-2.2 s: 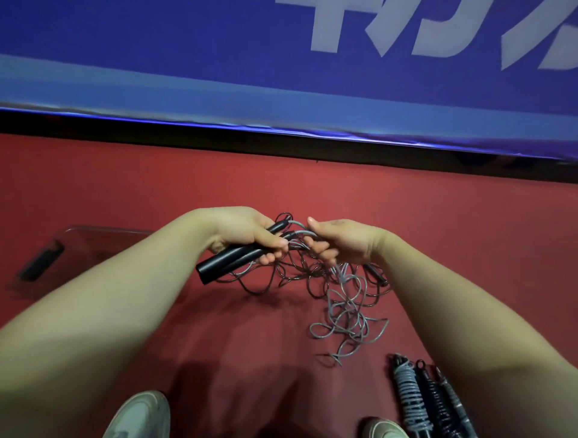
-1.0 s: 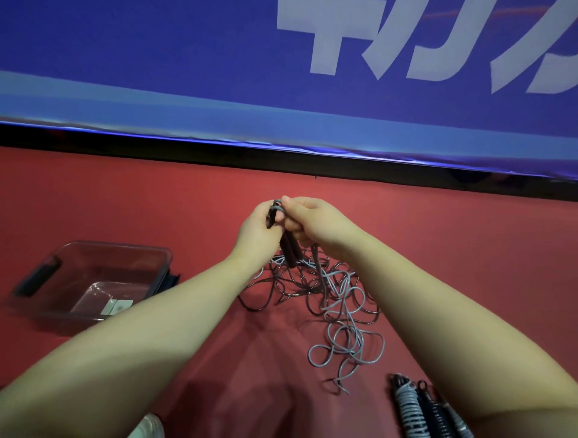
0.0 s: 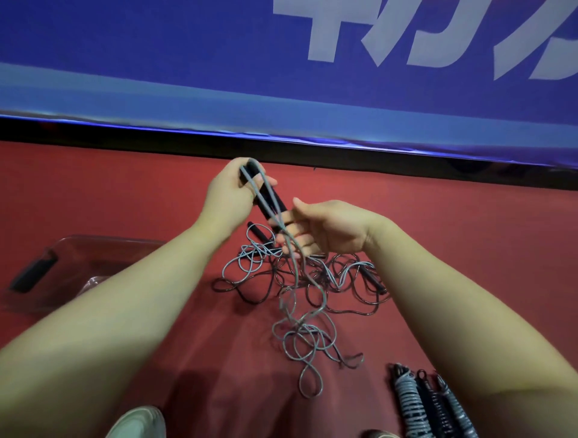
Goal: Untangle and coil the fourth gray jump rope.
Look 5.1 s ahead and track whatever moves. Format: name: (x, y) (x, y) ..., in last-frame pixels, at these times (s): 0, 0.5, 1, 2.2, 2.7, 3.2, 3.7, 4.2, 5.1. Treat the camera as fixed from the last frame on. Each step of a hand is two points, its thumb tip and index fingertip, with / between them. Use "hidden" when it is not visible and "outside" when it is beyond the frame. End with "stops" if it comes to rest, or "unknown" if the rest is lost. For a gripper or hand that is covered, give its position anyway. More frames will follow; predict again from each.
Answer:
gray jump rope with black handles: (266, 194) (253, 183) (229, 182) (240, 183) (250, 185) (243, 254) (265, 256) (270, 263) (247, 239)
left hand: (258, 176)/(262, 171) (230, 173)/(232, 159) (208, 167)/(210, 156) (218, 169)/(221, 158) (235, 169)/(237, 164) (263, 252)/(265, 250) (278, 256)/(280, 252) (288, 259)/(287, 259) (260, 233)/(262, 233)
right hand: (288, 203)/(272, 227) (288, 186)/(287, 180) (293, 197)/(288, 213) (271, 189)/(274, 205) (281, 188)/(286, 205) (263, 232)/(282, 218) (279, 218)/(279, 216) (280, 226)/(286, 223) (301, 228)/(293, 236)

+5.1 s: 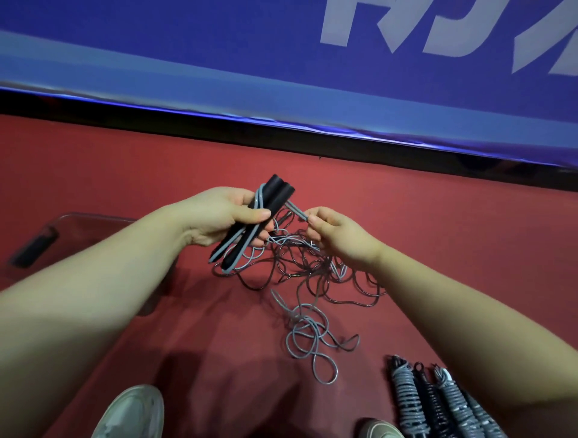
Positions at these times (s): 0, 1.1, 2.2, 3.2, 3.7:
gray jump rope with black handles: (253, 223) (272, 236) (281, 217) (259, 194) (273, 203)
left hand: (267, 218)/(269, 218) (276, 245)/(269, 235) (297, 212)/(308, 204) (275, 185)/(266, 157) (289, 199)/(284, 173)
right hand: (308, 215)/(300, 223) (308, 201)/(301, 200) (339, 174)/(321, 170) (319, 180)/(311, 195) (336, 183)/(331, 178)

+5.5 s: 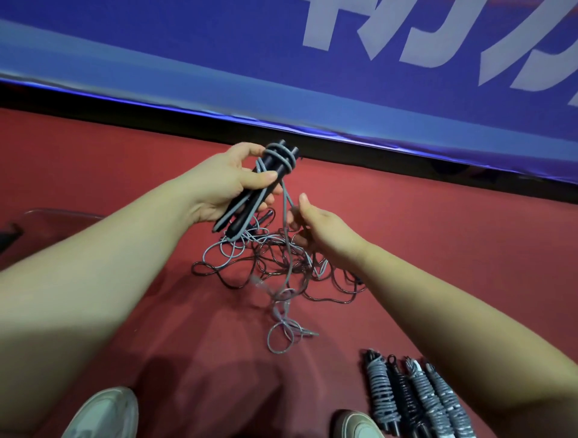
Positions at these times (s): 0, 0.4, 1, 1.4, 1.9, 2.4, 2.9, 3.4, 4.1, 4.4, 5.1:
gray jump rope with black handles: (258, 190) (259, 187) (250, 182) (237, 187) (260, 230) (286, 245) (268, 170) (243, 167) (219, 185) (247, 215) (293, 206)
left hand: (276, 184)/(275, 162) (279, 179)/(274, 161) (268, 170)/(266, 146) (248, 184)/(250, 155) (277, 241)/(265, 235) (298, 265)/(298, 256) (283, 166)/(286, 128) (255, 158)/(259, 152) (233, 191)/(221, 183) (256, 224)/(248, 209) (309, 223)/(298, 189)
right hand: (295, 195)/(287, 220) (278, 193)/(271, 191) (283, 176)/(274, 186) (298, 194)/(290, 186) (278, 203)/(274, 192) (305, 223)/(312, 232) (306, 170)/(302, 183) (279, 182)/(275, 187) (265, 214)/(279, 217) (263, 184)/(266, 173) (305, 217)/(311, 217)

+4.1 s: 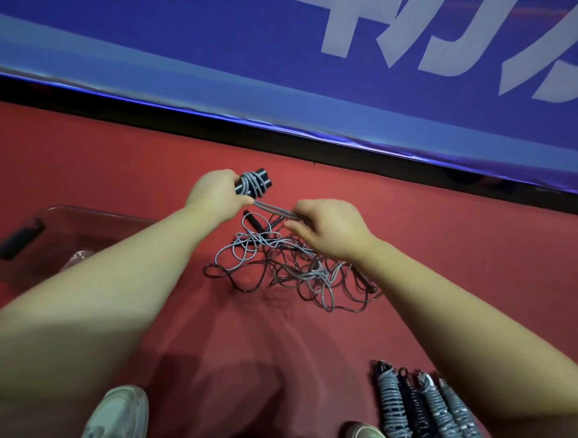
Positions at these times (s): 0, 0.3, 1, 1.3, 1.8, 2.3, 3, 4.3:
gray jump rope with black handles: (238, 190) (265, 221) (313, 214) (291, 176) (253, 172) (229, 167) (277, 237) (319, 266)
left hand: (251, 196)/(239, 188) (273, 229)/(266, 214) (329, 231)/(319, 197) (307, 176)/(315, 168) (271, 171)/(266, 157) (246, 171)/(233, 163) (286, 250)/(287, 228) (321, 284)/(315, 283)
right hand: (284, 220)/(297, 224) (284, 191)/(287, 180) (322, 224)/(330, 225) (310, 188)/(307, 193) (295, 211)/(283, 206) (306, 213)/(297, 217) (307, 193)/(289, 190) (293, 188)/(299, 182)

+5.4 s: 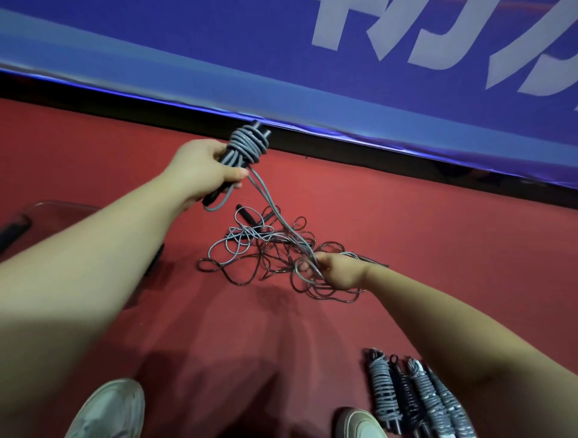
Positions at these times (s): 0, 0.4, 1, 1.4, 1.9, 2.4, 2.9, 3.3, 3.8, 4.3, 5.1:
gray jump rope with black handles: (236, 162) (280, 169) (220, 164) (239, 206) (292, 267) (331, 238) (274, 141) (263, 105) (258, 149) (212, 164) (247, 157)
left hand: (244, 177)/(245, 164) (287, 183)/(289, 176) (225, 177)/(216, 166) (248, 218)/(235, 211) (286, 281)/(294, 268) (329, 255)/(330, 229) (282, 159)/(280, 146) (267, 127)/(266, 120) (264, 164)/(260, 157) (219, 178)/(209, 180) (253, 171)/(254, 160)
right hand: (317, 273)/(305, 274) (298, 223)/(284, 197) (310, 227)/(318, 238) (277, 200)/(275, 193) (326, 196)/(327, 200) (347, 240)/(353, 247) (303, 240)/(308, 240) (347, 268)/(360, 257) (262, 195)/(256, 211) (289, 195)/(277, 205) (259, 189)/(248, 200)

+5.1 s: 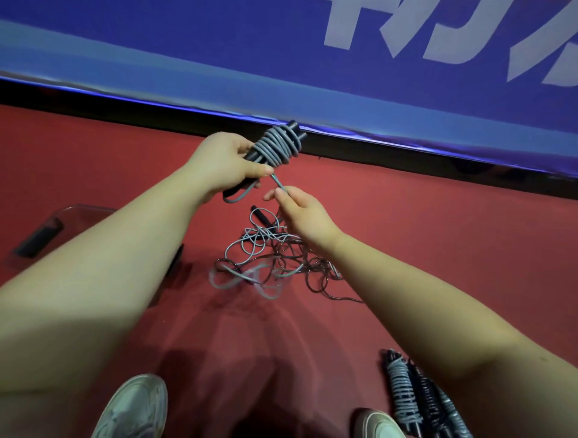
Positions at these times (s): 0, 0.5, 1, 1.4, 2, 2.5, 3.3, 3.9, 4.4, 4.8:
gray jump rope with black handles: (264, 159) (279, 169) (260, 159) (274, 141) (283, 168) (281, 149) (253, 168) (301, 241) (352, 207) (299, 171)
left hand: (269, 173)/(270, 162) (274, 187)/(286, 169) (261, 174)/(266, 162) (278, 163)/(280, 151) (280, 185)/(292, 168) (275, 171)/(287, 162) (261, 179)/(242, 166) (293, 254)/(288, 227) (359, 233)/(351, 197) (297, 182)/(291, 167)
right hand: (275, 190)/(264, 201) (285, 204)/(278, 212) (285, 196)/(281, 194) (305, 210)/(308, 228) (316, 242)/(301, 236) (294, 173)/(290, 195) (282, 198)/(273, 186) (296, 211)/(298, 195) (332, 198)/(337, 213) (311, 194)/(306, 198)

